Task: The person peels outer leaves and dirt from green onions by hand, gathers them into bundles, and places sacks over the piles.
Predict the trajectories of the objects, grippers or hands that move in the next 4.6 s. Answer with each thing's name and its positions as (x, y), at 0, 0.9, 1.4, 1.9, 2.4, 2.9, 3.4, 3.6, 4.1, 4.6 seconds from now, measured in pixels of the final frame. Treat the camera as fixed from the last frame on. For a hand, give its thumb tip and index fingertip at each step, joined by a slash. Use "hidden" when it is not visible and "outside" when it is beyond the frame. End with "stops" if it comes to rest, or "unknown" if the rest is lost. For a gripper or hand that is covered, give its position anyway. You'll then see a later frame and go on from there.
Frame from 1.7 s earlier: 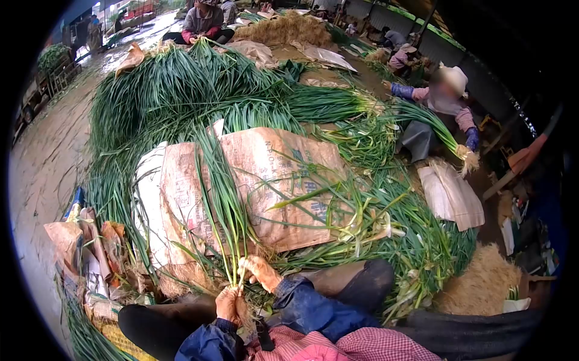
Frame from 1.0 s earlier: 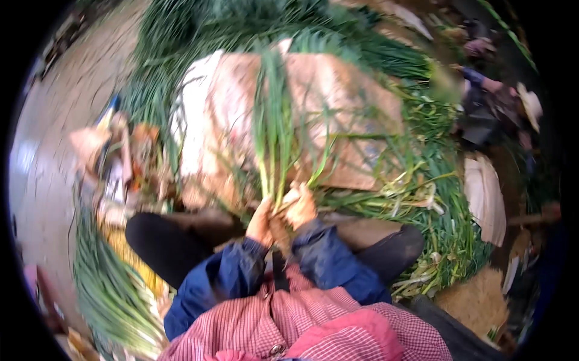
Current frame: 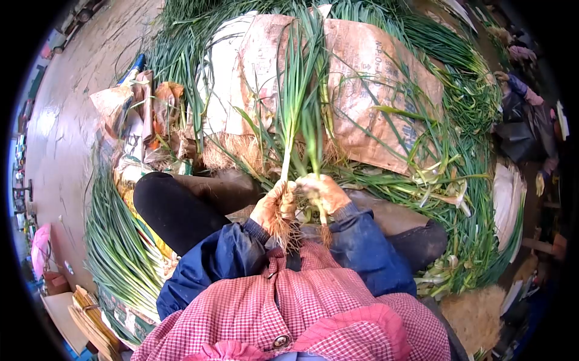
bunch of green onions: (290, 126) (272, 115) (279, 124) (272, 125) (281, 134) (277, 133) (278, 128) (290, 133) (283, 129) (287, 125)
left hand: (281, 182)/(291, 186) (282, 175)/(279, 179) (290, 179)/(282, 177) (279, 181)/(275, 177) (289, 188)/(284, 177) (286, 185)/(284, 176) (278, 175)/(285, 180) (287, 177)/(296, 180) (286, 176)/(294, 179) (287, 170)/(295, 175)
right hand: (303, 178)/(302, 180) (325, 122)/(328, 122) (307, 136)/(306, 138) (304, 153)/(300, 156) (288, 158)/(292, 159) (322, 171)/(320, 175) (308, 165)/(306, 165) (311, 139)/(307, 142) (307, 154)/(305, 155) (341, 171)/(332, 170)

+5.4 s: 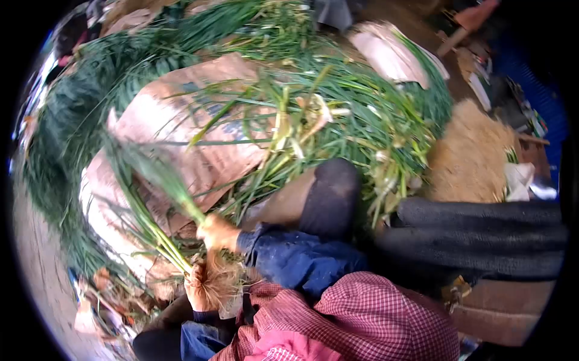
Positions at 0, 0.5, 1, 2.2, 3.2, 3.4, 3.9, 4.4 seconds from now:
bunch of green onions: (158, 230) (153, 237) (151, 247) (147, 310) (136, 350) (119, 323) (134, 339) hidden
left hand: (195, 270)/(198, 262) (209, 269)/(207, 268) (192, 276)/(196, 271) outside outside outside outside unknown
right hand: (199, 240)/(203, 241) (196, 259)/(202, 254) (179, 259)/(185, 262) (133, 203)/(130, 194) (175, 201)/(178, 198) outside/(185, 359) (105, 227)/(92, 199) (221, 110)/(213, 94)

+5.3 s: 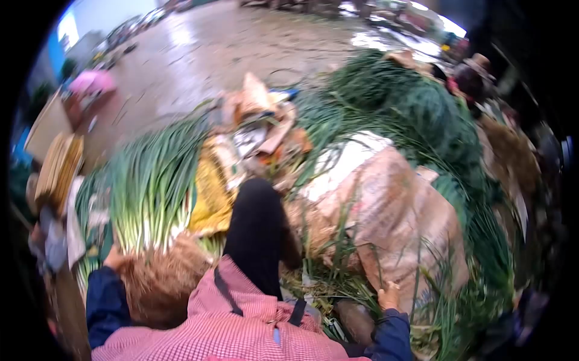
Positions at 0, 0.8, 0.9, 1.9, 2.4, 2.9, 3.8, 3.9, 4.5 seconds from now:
tan printed fertilizer sack: (398, 217) (398, 217) (398, 217) (410, 262) (416, 256) (420, 196) (194, 131) stops
crumpled brown and orange sack: (285, 137) (285, 137) (285, 137) (285, 137) (285, 137) (285, 137) (285, 137) (285, 137) (250, 148)
left hand: (132, 251)/(128, 242) (363, 264)/(372, 248) (359, 277)/(369, 264) (367, 251)/(356, 257) (378, 229)/(380, 225) (374, 57)/(382, 59) (240, 146)/(233, 139) (265, 159)/(259, 139) (197, 116)/(197, 113)
right hand: (383, 290)/(387, 284) (426, 329)/(428, 327) (432, 332)/(434, 331) (410, 353)/(418, 351) outside outside/(397, 360) (453, 295)/(453, 293) (431, 256)/(431, 248) (305, 179)/(305, 175)

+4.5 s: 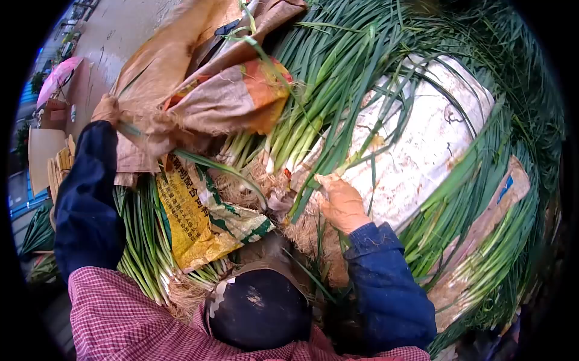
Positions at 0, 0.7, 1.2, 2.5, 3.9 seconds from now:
crumpled brown and orange sack: (226, 95) (236, 96) (223, 100) (238, 188) (238, 188)
white woven sack: (416, 144) (416, 144) (416, 144) (416, 144) (392, 158)
folded pink sack with blue patch: (484, 221) (484, 221) (484, 221) (483, 213) (472, 216)
left hand: (116, 109)/(116, 101) (208, 81)/(210, 80) (183, 93)/(188, 77) (361, 334)/(396, 330) (338, 220)/(345, 210)
right hand: (319, 199)/(320, 180) (335, 182)/(337, 162) (329, 169)/(315, 154) (436, 289)/(469, 290) (468, 278)/(465, 276)

